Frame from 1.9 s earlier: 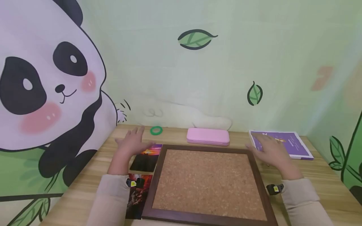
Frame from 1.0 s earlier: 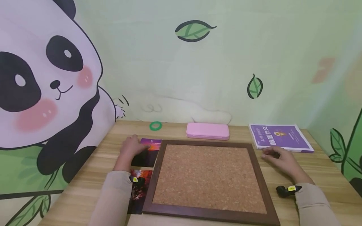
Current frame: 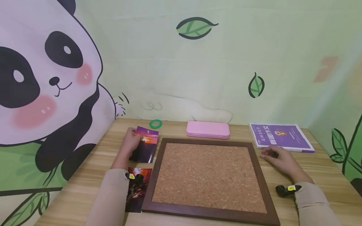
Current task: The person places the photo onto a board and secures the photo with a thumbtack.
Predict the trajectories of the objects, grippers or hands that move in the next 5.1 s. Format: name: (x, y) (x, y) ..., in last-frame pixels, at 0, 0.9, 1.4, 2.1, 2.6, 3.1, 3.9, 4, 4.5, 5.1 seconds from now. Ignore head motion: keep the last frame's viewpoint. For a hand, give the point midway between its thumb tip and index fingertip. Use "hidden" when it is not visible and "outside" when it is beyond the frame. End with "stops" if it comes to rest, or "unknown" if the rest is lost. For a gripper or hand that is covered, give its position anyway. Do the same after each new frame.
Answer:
purple sunset photo: (145, 145) (152, 134) (165, 142) (175, 160) (179, 163) (179, 168) stops
small metal thumbtack: hidden hidden hidden (255, 142) (229, 139) (193, 143) (182, 153) stops
left hand: (141, 132) (148, 118) (161, 123) (171, 141) (174, 145) (175, 150) stops
right hand: (253, 151) (254, 150) (254, 149) (247, 140) (224, 136) (191, 141) (180, 150) stops

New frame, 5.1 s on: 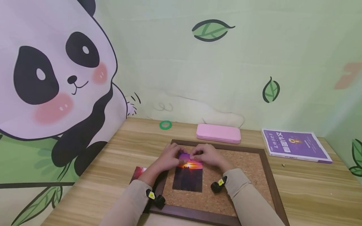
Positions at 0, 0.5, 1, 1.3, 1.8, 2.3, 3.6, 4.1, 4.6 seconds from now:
left hand: (184, 154) (183, 154) (184, 153) (184, 154) (184, 154) (184, 153) (179, 148) (156, 149) (144, 159)

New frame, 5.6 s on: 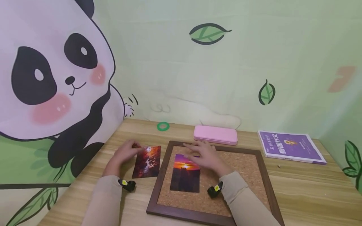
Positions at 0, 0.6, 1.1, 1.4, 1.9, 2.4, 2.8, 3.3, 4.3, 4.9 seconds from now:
red autumn forest photo: (147, 162) (147, 162) (141, 153) (146, 144) (189, 142) (233, 158) (232, 168) (230, 171) (228, 172) (227, 174)
left hand: (144, 145) (143, 146) (136, 136) (137, 133) (172, 131) (213, 141) (215, 148) (215, 151) (213, 153) (213, 154)
right hand: (183, 148) (191, 151) (234, 148) (267, 149) (273, 159) (270, 161) stops

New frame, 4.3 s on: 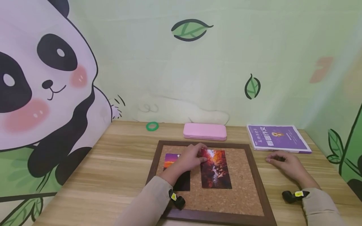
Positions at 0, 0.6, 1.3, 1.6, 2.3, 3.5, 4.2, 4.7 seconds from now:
small metal thumbtack: (266, 159) (267, 159) (267, 157) (259, 153) (212, 155) stops
right hand: (258, 155) (258, 155) (258, 153) (250, 150) (207, 149) (209, 152) stops

